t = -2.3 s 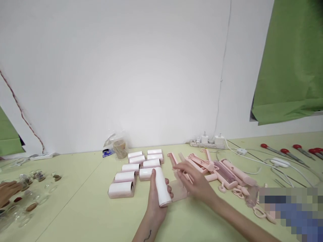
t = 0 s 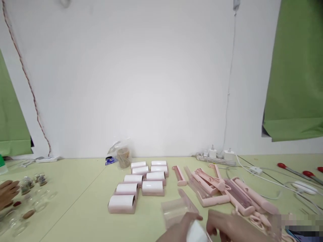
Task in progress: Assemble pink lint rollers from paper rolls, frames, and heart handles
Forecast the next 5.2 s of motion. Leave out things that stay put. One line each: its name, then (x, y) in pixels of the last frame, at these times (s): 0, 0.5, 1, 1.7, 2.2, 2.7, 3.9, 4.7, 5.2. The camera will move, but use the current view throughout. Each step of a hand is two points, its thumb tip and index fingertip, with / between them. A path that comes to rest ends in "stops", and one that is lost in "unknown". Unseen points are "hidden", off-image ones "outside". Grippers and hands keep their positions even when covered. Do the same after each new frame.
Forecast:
white paper roll: (197, 234) (192, 229) (188, 224) (179, 228) outside stops
pink roller frame: (208, 237) (202, 225) (195, 214) (177, 215) (198, 237) (198, 239) (196, 239) (207, 241) (205, 240)
clear roller cover: (175, 212) (175, 212) (175, 212) (177, 230) outside outside outside outside outside
translucent pink handle tube: (188, 200) (188, 200) (188, 200) (188, 200) (177, 198) (192, 225) (196, 221) (203, 218) (195, 214)

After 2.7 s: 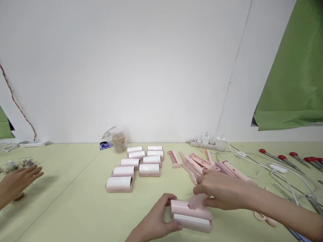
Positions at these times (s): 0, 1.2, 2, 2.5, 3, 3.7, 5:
white paper roll: (192, 220) (189, 219) (193, 220) (193, 220) (193, 219) (199, 221) (175, 146)
pink roller frame: (191, 210) (187, 209) (200, 211) (198, 210) (197, 210) (203, 212) (176, 141)
clear roller cover: (192, 225) (193, 224) (199, 227) (196, 224) (196, 224) (203, 226) (175, 147)
translucent pink handle tube: (198, 200) (193, 195) (203, 192) (197, 192) (196, 192) hidden (176, 134)
pink heart handle cap: hidden hidden (202, 176) (197, 176) (197, 177) (198, 174) (176, 128)
left hand: (179, 230)/(176, 200) (175, 235)/(173, 206) (205, 185)/(199, 193) (206, 187)/(198, 196) (203, 189)/(197, 197) (190, 172)/(196, 186) (174, 186)/(171, 196)
right hand: (208, 197)/(211, 206) (195, 173)/(188, 169) (194, 175)/(192, 173) (191, 176)/(189, 178) (192, 176)/(195, 186) (187, 177)/(178, 184) (171, 127)/(172, 124)

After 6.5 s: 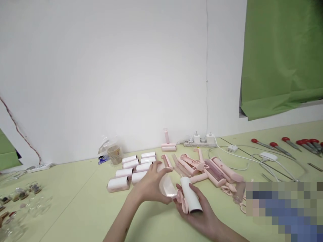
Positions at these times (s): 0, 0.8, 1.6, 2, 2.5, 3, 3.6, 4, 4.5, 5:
white paper roll: (191, 196) (192, 200) (189, 220) (188, 221) (186, 219) (171, 204) (176, 209) (178, 209) (167, 212) (164, 210)
round pink end cap: (183, 204) (180, 204) (173, 197) (173, 196) (175, 199) hidden hidden hidden hidden hidden
round pink end cap: (186, 206) (184, 207) (179, 227) (180, 229) (180, 230) (187, 203) (181, 220) (185, 217) (177, 224) (168, 231)
pink roller frame: (192, 161) (192, 161) (192, 161) (192, 161) (192, 161) (192, 161) (192, 161) (192, 161) (189, 162) (183, 197)
left hand: (172, 203)/(173, 172) (179, 197)/(183, 198) (174, 200)/(176, 189) (175, 202)/(173, 186) (177, 207)/(179, 194) (158, 187)/(165, 185) (165, 193)/(171, 195) (167, 193)/(176, 195) (161, 189)/(172, 202) (153, 189)/(160, 193)
right hand: (187, 185)/(179, 184) (187, 190)/(184, 193) (179, 208)/(174, 220) (179, 211)/(174, 222) (181, 216)/(175, 230) (188, 196)/(186, 197) (181, 212)/(176, 210) (181, 213)/(173, 196) (184, 156)/(186, 155) (177, 186)/(176, 195)

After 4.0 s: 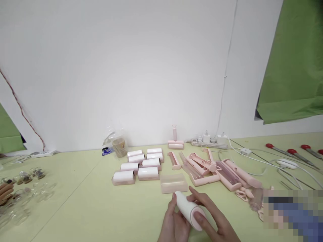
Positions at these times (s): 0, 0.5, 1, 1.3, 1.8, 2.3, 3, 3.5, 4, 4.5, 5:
white paper roll: (189, 210) (176, 211) (172, 209) (179, 215) (181, 219) (195, 234) outside outside outside (176, 209) (203, 186)
round pink end cap: (198, 219) (189, 225) (179, 231) (188, 241) hidden hidden hidden hidden hidden hidden hidden
pink roller frame: (202, 161) (199, 161) (196, 198) (187, 212) (193, 220) (210, 239) outside outside outside (185, 211) (208, 181)
left hand: (177, 191)/(186, 195) (170, 186)/(182, 201) (162, 186)/(169, 191) (168, 191)/(171, 190) (199, 216)/(184, 192) outside/(197, 231) outside outside outside/(201, 238) (186, 205)/(176, 183) (174, 196)/(173, 185)
right hand: (195, 214)/(186, 196) (194, 154)/(195, 154) (190, 186)/(187, 194) (187, 203)/(184, 211) (195, 199)/(189, 193) outside outside outside outside (202, 222)/(190, 203) (212, 182)/(206, 176)

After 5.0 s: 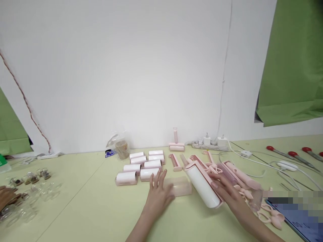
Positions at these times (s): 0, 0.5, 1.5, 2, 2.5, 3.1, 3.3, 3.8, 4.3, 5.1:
white paper roll: (202, 186) (187, 210) (193, 217) (193, 218) (196, 222) (197, 223) (197, 221) (190, 223) (192, 224) (193, 222)
clear roller cover: (179, 187) (187, 213) (192, 221) (192, 222) (197, 224) (199, 225) (199, 224) (191, 227) (192, 229) (193, 226)
pink roller frame: (207, 182) (185, 200) (192, 207) (192, 209) (189, 216) (190, 217) (190, 217) (189, 211) (190, 213) (196, 213)
translucent pink handle tube: hidden hidden (188, 168) (189, 191) (192, 193) (192, 194) (191, 194) (187, 197) stops
pink heart handle cap: hidden hidden hidden hidden hidden hidden hidden hidden (241, 187) (189, 180)
left hand: (175, 196)/(174, 186) (180, 218)/(172, 191) (183, 228)/(181, 201) (184, 228)/(179, 201) outside/(180, 217) outside/(184, 223) outside/(184, 223) (176, 233)/(175, 199) (186, 198)/(174, 167) (174, 176)/(198, 182)
right hand: (211, 182)/(206, 177) (190, 200)/(186, 202) (193, 165)/(189, 161) (196, 189)/(193, 184) (195, 194)/(200, 190) (189, 184)/(198, 188) (190, 186)/(198, 188) (221, 178)/(226, 185) (235, 183)/(240, 186) (185, 182)/(186, 185)

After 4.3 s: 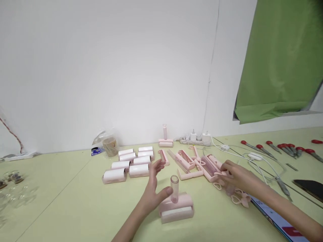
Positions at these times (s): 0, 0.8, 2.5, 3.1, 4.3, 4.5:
white paper roll: (177, 212) (178, 211) hidden (151, 143) stops
clear roller cover: (178, 217) (178, 215) hidden (151, 145) stops
pink roller frame: (176, 203) (181, 203) hidden (150, 140) stops
translucent pink handle tube: (175, 189) (174, 188) (150, 134) stops
pink heart handle cap: (220, 176) (176, 173) (149, 126) stops
white paper roll: (139, 169) (139, 169) (139, 169) (164, 180) (181, 187) (179, 188)
clear roller cover: (139, 175) (139, 175) (139, 175) (163, 184) (155, 181) (155, 181)
round pink end cap: hidden hidden hidden hidden (176, 193) (172, 187)
left hand: (173, 190)/(162, 162) (162, 171)/(184, 175) (158, 192)/(156, 208) (157, 170)/(152, 173) (175, 201)/(174, 184) (169, 191)/(169, 179)
right hand: (215, 174)/(219, 175) (172, 175)/(173, 178) (142, 148)/(142, 145) (164, 175)/(157, 172) (181, 177)/(172, 176) (178, 178)/(170, 180)

